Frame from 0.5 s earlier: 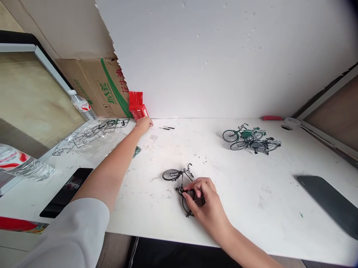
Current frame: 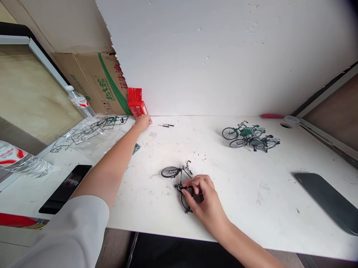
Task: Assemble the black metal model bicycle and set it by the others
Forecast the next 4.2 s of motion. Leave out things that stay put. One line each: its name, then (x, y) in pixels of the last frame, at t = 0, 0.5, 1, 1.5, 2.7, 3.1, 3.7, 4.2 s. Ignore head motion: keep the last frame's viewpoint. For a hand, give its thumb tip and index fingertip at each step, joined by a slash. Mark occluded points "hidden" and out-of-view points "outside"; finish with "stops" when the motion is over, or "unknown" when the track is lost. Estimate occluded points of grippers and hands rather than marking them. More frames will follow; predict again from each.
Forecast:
black model bicycle: (181, 183) (181, 186) (181, 188) (179, 194) (182, 192) (181, 190) (172, 202) (171, 199)
right hand: (188, 189)/(197, 196) (186, 192)/(197, 198) (188, 195)/(197, 201) (185, 198)/(199, 198) (185, 196)/(202, 197) (189, 195)/(195, 200) (191, 207)/(201, 231) (184, 203)/(189, 209)

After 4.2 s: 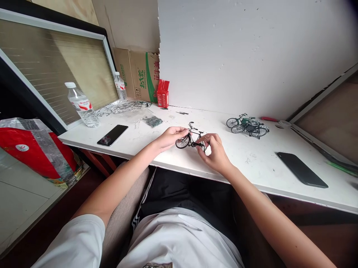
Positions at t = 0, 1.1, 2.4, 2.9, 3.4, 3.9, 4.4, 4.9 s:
black model bicycle: (192, 139) (194, 141) (192, 137) (194, 137) (194, 138) (194, 137) (194, 137) (193, 130)
small thin screwdriver: hidden (215, 132) (222, 132) (224, 132) (226, 130) (220, 131) (219, 132) (225, 131)
left hand: (191, 132)/(192, 133) (197, 138)/(195, 135) (196, 139)/(191, 129) (199, 139)/(193, 130) (200, 138)/(193, 130) (199, 137)/(193, 128) (199, 136)/(192, 128) (195, 134)/(188, 126)
right hand: (199, 146)/(203, 146) (197, 134)/(210, 139) (202, 133)/(215, 138) (201, 134)/(215, 140) (202, 134)/(215, 138) (202, 133)/(213, 135) (202, 134)/(214, 135) (208, 129)/(221, 133)

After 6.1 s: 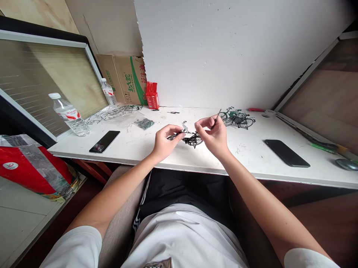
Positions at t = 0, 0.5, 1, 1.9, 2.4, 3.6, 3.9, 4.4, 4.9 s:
black model bicycle: (186, 136) (182, 133) (172, 123) (173, 124) (173, 124) (174, 126) stops
left hand: (186, 133)/(182, 130) (178, 126)/(172, 122) (164, 117)/(158, 111) (164, 117)/(159, 112) (165, 117)/(160, 112) (168, 118)/(166, 119) (172, 121)/(172, 125) (180, 134)/(177, 125) (179, 131)/(172, 128)

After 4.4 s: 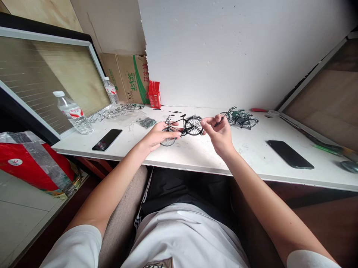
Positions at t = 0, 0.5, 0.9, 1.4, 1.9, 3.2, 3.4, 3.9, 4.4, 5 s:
small thin screwdriver: (221, 120) (225, 118) (227, 124) (228, 123) (228, 123) (220, 128) (220, 128) (218, 129) (218, 134) (216, 131)
left hand: (182, 134)/(179, 124) (182, 131)/(175, 127) (182, 129)/(174, 126) (182, 129)/(171, 126) (183, 129)/(170, 126) (184, 129)/(172, 129) stops
right hand: (202, 122)/(217, 122) (201, 123)/(218, 123) (201, 126)/(217, 128) (201, 126)/(219, 127) (200, 127)/(218, 127) (193, 133)/(211, 133) (193, 134)/(211, 134) (192, 134)/(209, 134) stops

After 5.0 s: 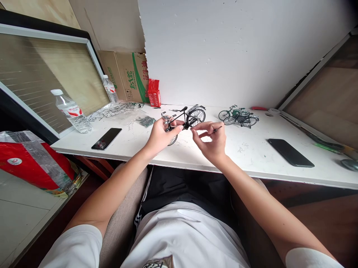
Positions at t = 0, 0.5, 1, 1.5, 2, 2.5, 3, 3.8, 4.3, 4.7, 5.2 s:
black model bicycle: (184, 123) (186, 123) (187, 125) (187, 127) (187, 127) (187, 128) (187, 128) (189, 131) (190, 136) stops
small thin screwdriver: (217, 130) (214, 130) (209, 130) (215, 125) (215, 123) (213, 124) (214, 123) (232, 113) (230, 111) (225, 113) (225, 114)
left hand: (184, 126)/(174, 126) (184, 121)/(182, 120) (181, 127)/(186, 121) (183, 129)/(188, 124) (183, 129)/(189, 124) (182, 128)/(188, 123) (181, 130)/(188, 125) (186, 127)/(190, 126) (190, 131)/(194, 132) (192, 127)/(195, 133) (192, 127)/(194, 133)
right hand: (193, 132)/(209, 133) (192, 133)/(207, 135) (189, 134)/(203, 135) (193, 129)/(210, 129) (198, 122)/(212, 124) (198, 123)/(211, 123) (199, 123)/(212, 123) (209, 115)/(226, 117) (205, 121)/(223, 118) (200, 126)/(217, 121) (199, 126)/(217, 121)

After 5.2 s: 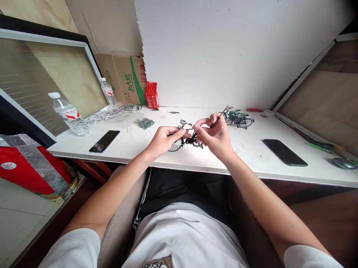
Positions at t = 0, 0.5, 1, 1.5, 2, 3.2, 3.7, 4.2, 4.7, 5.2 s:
black model bicycle: (186, 137) (185, 136) (183, 131) (181, 127) (182, 127) (183, 133) (184, 132) (183, 132) (181, 129) (181, 131)
small thin screwdriver: (220, 116) (218, 117) (214, 124) (213, 128) (210, 128) (221, 115) (221, 114) (226, 112) (229, 111) (223, 116)
left hand: (189, 129)/(191, 134) (189, 130)/(189, 134) (187, 130)/(183, 139) (182, 131)/(183, 133) (181, 129)/(181, 135) (181, 123)/(184, 131) (181, 123)/(183, 128) (176, 122)/(179, 125) (172, 120)/(175, 123) (174, 121)/(177, 125)
right hand: (196, 128)/(212, 123) (193, 129)/(212, 125) (192, 127)/(212, 126) (192, 128)/(210, 129) (193, 127)/(207, 130) (200, 123)/(217, 122) (202, 125)/(218, 121) (210, 121)/(223, 118) (210, 122)/(224, 118) (207, 122)/(219, 120)

